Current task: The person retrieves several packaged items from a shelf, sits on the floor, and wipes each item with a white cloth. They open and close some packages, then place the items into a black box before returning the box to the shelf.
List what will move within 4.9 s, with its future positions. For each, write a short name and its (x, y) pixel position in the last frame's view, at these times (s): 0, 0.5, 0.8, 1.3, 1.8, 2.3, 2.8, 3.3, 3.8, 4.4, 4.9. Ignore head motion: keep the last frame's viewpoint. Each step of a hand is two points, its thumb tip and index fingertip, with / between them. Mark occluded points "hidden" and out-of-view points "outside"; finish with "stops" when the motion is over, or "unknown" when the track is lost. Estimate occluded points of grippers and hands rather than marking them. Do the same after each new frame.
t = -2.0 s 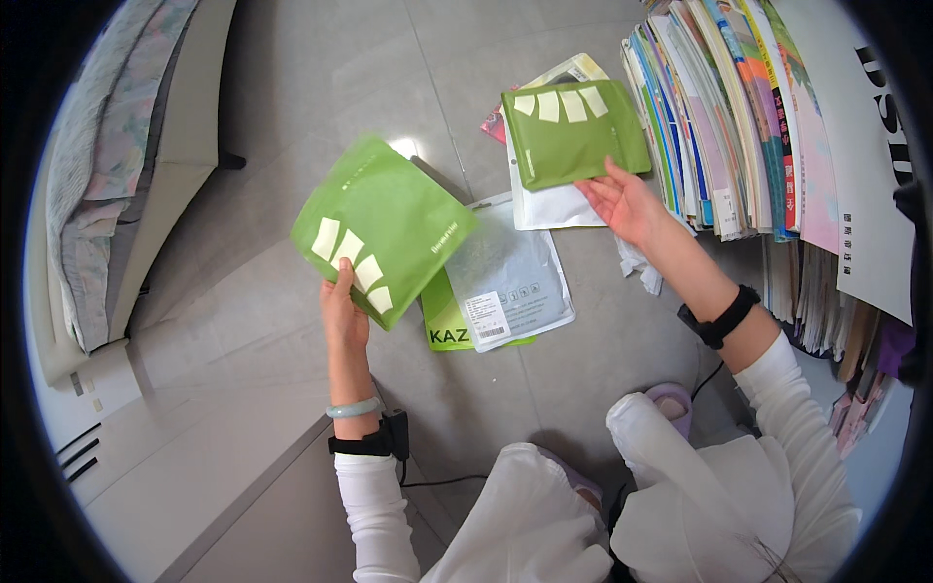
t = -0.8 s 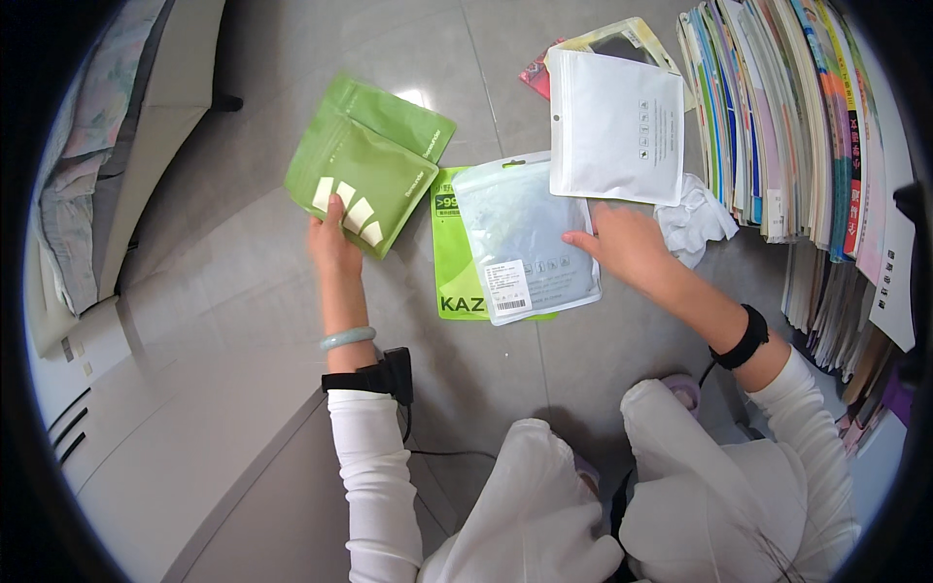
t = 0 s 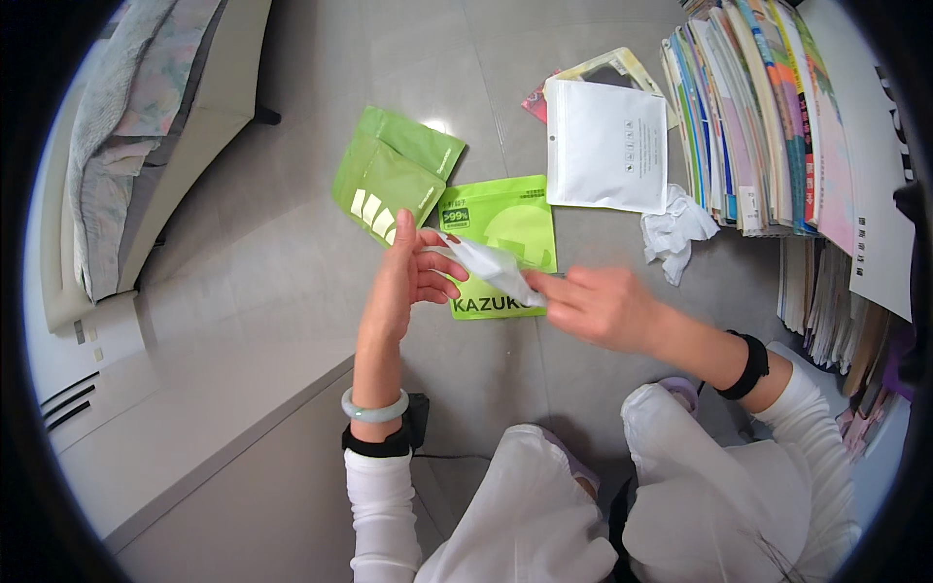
translucent pouch with barcode label: (488, 268) (516, 246) (538, 270) (550, 251) (536, 244) (543, 253) (533, 278) (527, 286) (579, 299) (589, 323) (577, 286)
left hand: (407, 210)/(452, 248) (538, 255)/(532, 270) (546, 288)/(524, 304) (533, 317)/(515, 329) (505, 305)/(494, 307) (499, 287)/(467, 238) (532, 311)/(536, 293) (549, 297)/(553, 282) (555, 327)/(567, 296) (572, 317)/(574, 320) (532, 309)/(533, 289)
right hand: (554, 312)/(564, 305) (547, 280)/(568, 257) (568, 269)/(576, 267) (613, 235)/(613, 227) (607, 240)/(606, 234) (602, 255)/(601, 249) (588, 289)/(595, 286) (570, 295)/(576, 284) (616, 297)/(577, 265) (659, 307)/(613, 303) (645, 283)/(601, 277)

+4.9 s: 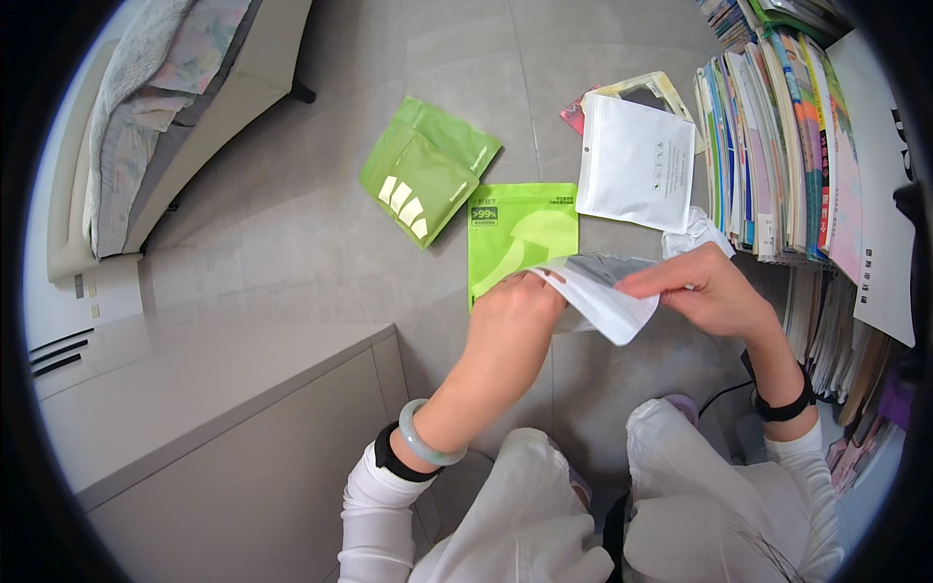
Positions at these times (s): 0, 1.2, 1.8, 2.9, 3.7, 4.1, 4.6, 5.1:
translucent pouch with barcode label: (601, 291) (618, 249) (607, 314) (490, 192) (419, 160) stops
lime green KAZUKOIN pouch: (522, 238) (522, 238) (522, 238) (522, 238) (519, 255) (560, 235) (563, 249) (580, 259)
left hand: (557, 309)/(560, 289) (545, 266)/(532, 262) (589, 329)/(592, 314) (399, 169)/(407, 170) (474, 214)/(485, 242) (494, 229)/(501, 244) (566, 283)/(558, 286) (523, 282)/(499, 283)
right hand: (666, 293)/(627, 283) (678, 226)/(657, 212) (633, 325)/(631, 303) (623, 173)/(609, 161) (563, 277)/(575, 272) (584, 320)/(593, 295) (597, 279)/(587, 255) (640, 240)/(642, 233)

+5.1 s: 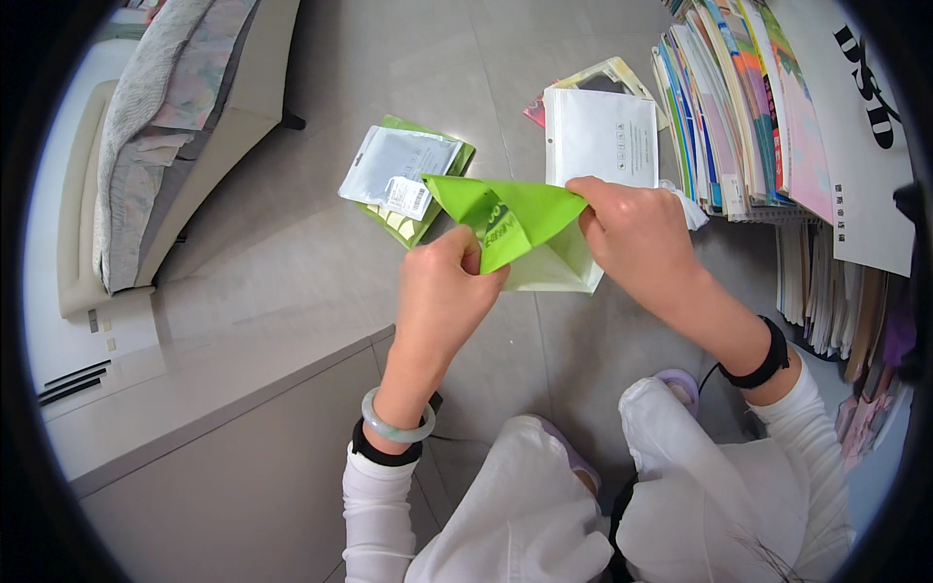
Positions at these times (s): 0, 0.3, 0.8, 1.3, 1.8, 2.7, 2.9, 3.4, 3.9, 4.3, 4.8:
lime green KAZUKOIN pouch: (518, 229) (515, 233) (559, 236) (561, 263) (570, 242) (553, 271) (567, 258) (577, 257) (624, 278) (588, 241) (552, 200)
dark gray face mask: hidden hidden (566, 251) (558, 238) hidden hidden (593, 295) (614, 307) (564, 282) (506, 274) (529, 267)
left hand: (488, 262)/(466, 266) (507, 244)/(487, 215) (500, 273)/(491, 237) (507, 269)/(489, 235) (579, 303)/(594, 282) (571, 328)/(572, 316) (567, 337)/(565, 328) (582, 338)/(586, 322) (538, 295)/(550, 267) (481, 258)/(538, 255) (525, 289)/(541, 264)
right hand: (589, 211)/(590, 204) (556, 247)/(550, 221) (619, 214)/(606, 189) (629, 234)/(607, 212) (622, 255)/(616, 240) (604, 285)/(601, 280) (630, 261)/(619, 246) (640, 260)/(633, 246) (622, 255)/(629, 250) (620, 214)/(624, 208) (555, 241)/(559, 243)

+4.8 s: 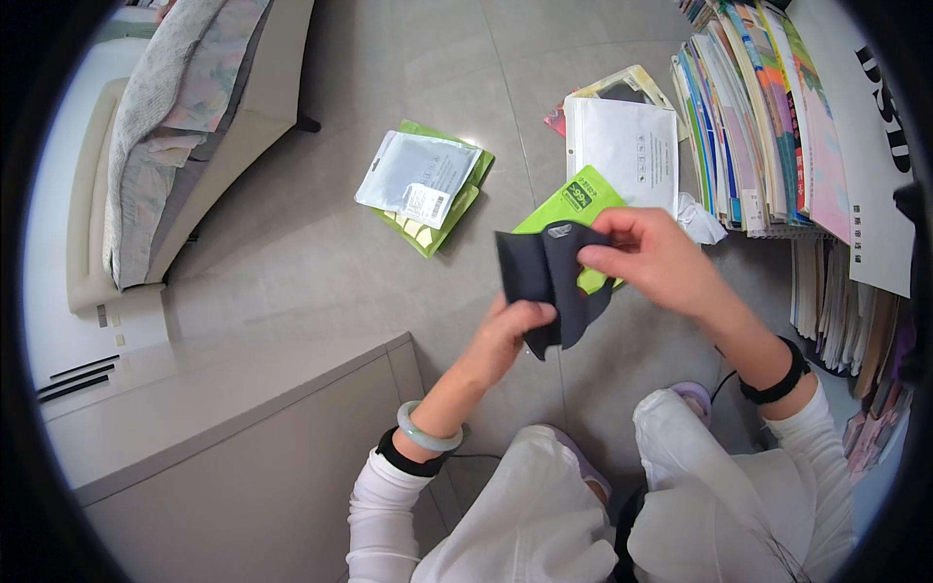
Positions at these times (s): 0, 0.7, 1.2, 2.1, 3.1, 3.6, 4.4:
lime green KAZUKOIN pouch: (576, 216) (576, 216) (576, 216) (554, 262) (465, 276) (476, 296) (472, 292)
dark gray face mask: (551, 283) (561, 231) (652, 239) (667, 259) (548, 329) (601, 320) (595, 331)
left hand: (547, 305)/(563, 279) (513, 244)/(524, 233) (618, 265)/(631, 224) (604, 233)/(585, 238) (493, 287)/(482, 286) (538, 299)/(504, 277) (514, 306)/(504, 295)
right hand: (579, 258)/(582, 258) (615, 209)/(607, 218) (655, 225)/(647, 225) (656, 241)/(649, 234) (514, 322)/(500, 304) (566, 321)/(576, 316) (555, 341)/(550, 327)

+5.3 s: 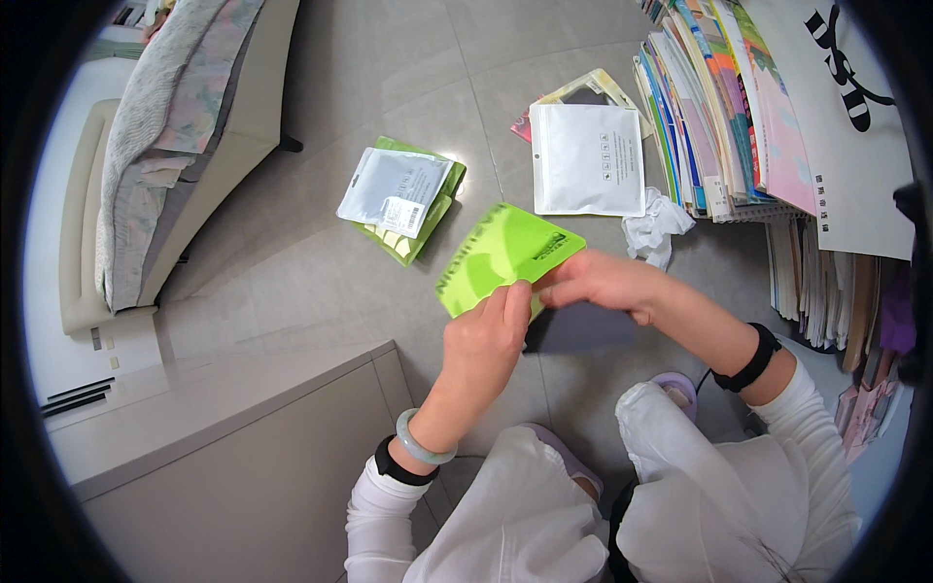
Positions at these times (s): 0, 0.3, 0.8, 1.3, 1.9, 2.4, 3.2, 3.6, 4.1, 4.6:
lime green KAZUKOIN pouch: (507, 262) (493, 267) (508, 266) (509, 260) (556, 301) (547, 291) (402, 194) (400, 167) stops
dark gray face mask: (580, 328) (564, 295) (552, 310) (529, 270) hidden hidden hidden hidden hidden hidden
white zip pouch with window: (588, 160) (588, 160) (588, 160) (588, 160) (588, 160) (588, 160) (583, 153) (525, 173) (513, 193) (493, 272)
cream and yellow pouch: (589, 92) (589, 92) (589, 92) (589, 92) (589, 92) (589, 92) (589, 92) (589, 92) (589, 92) (589, 122)
left hand: (520, 307)/(521, 300) (516, 299)/(513, 291) (533, 292)/(531, 287) (514, 285)/(510, 279) (509, 290)/(503, 277) (516, 280)/(506, 275) (360, 237)/(356, 234) (442, 184)/(461, 206) (458, 206)/(461, 210) (462, 273)/(459, 272)
right hand: (545, 299)/(532, 300) (539, 273)/(530, 275) (527, 289)/(523, 250) (525, 317)/(505, 265) (559, 265)/(555, 248) (557, 258)/(560, 254) (611, 202)/(594, 159) (605, 171)/(592, 177) (607, 185)/(590, 188) (602, 176)/(592, 137)

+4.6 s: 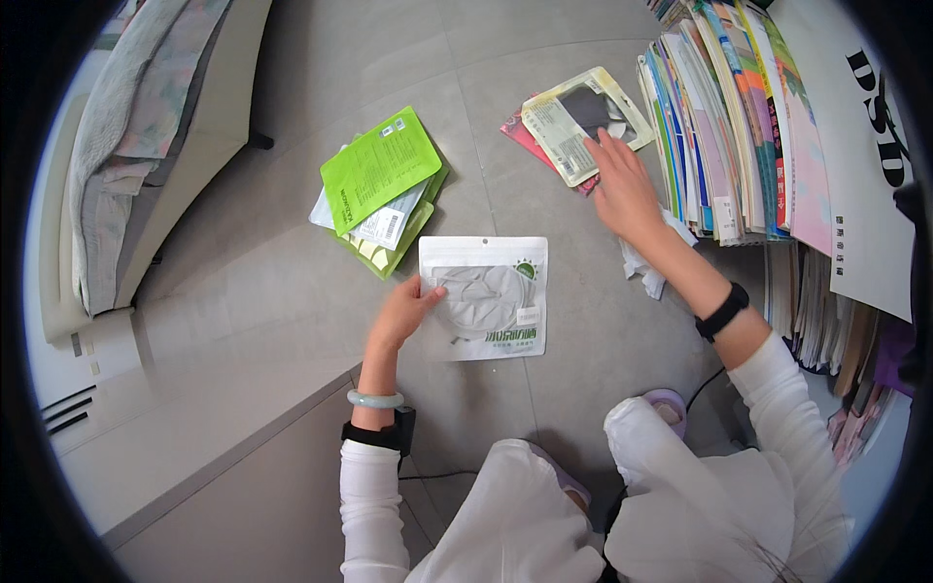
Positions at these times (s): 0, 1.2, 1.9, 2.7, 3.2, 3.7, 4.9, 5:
white zip pouch with window: (483, 297) (481, 341) stops
cream and yellow pouch: (586, 124) (580, 133) (483, 233) (535, 316) (535, 293) (514, 278) (522, 271) (523, 276)
left hand: (445, 287)/(441, 284) (493, 298)/(488, 285) (494, 277)/(508, 278) (461, 308)/(494, 297) (466, 291)/(486, 294) (503, 285)/(512, 280) (482, 309)/(489, 312) (481, 313)/(479, 310)
right hand: (599, 185)/(591, 142) (612, 159)/(628, 142) (528, 321)/(537, 289) (539, 279)/(548, 259) (550, 260)/(560, 234) (515, 318)/(537, 280) (572, 254)/(579, 255) (568, 263)/(575, 263)

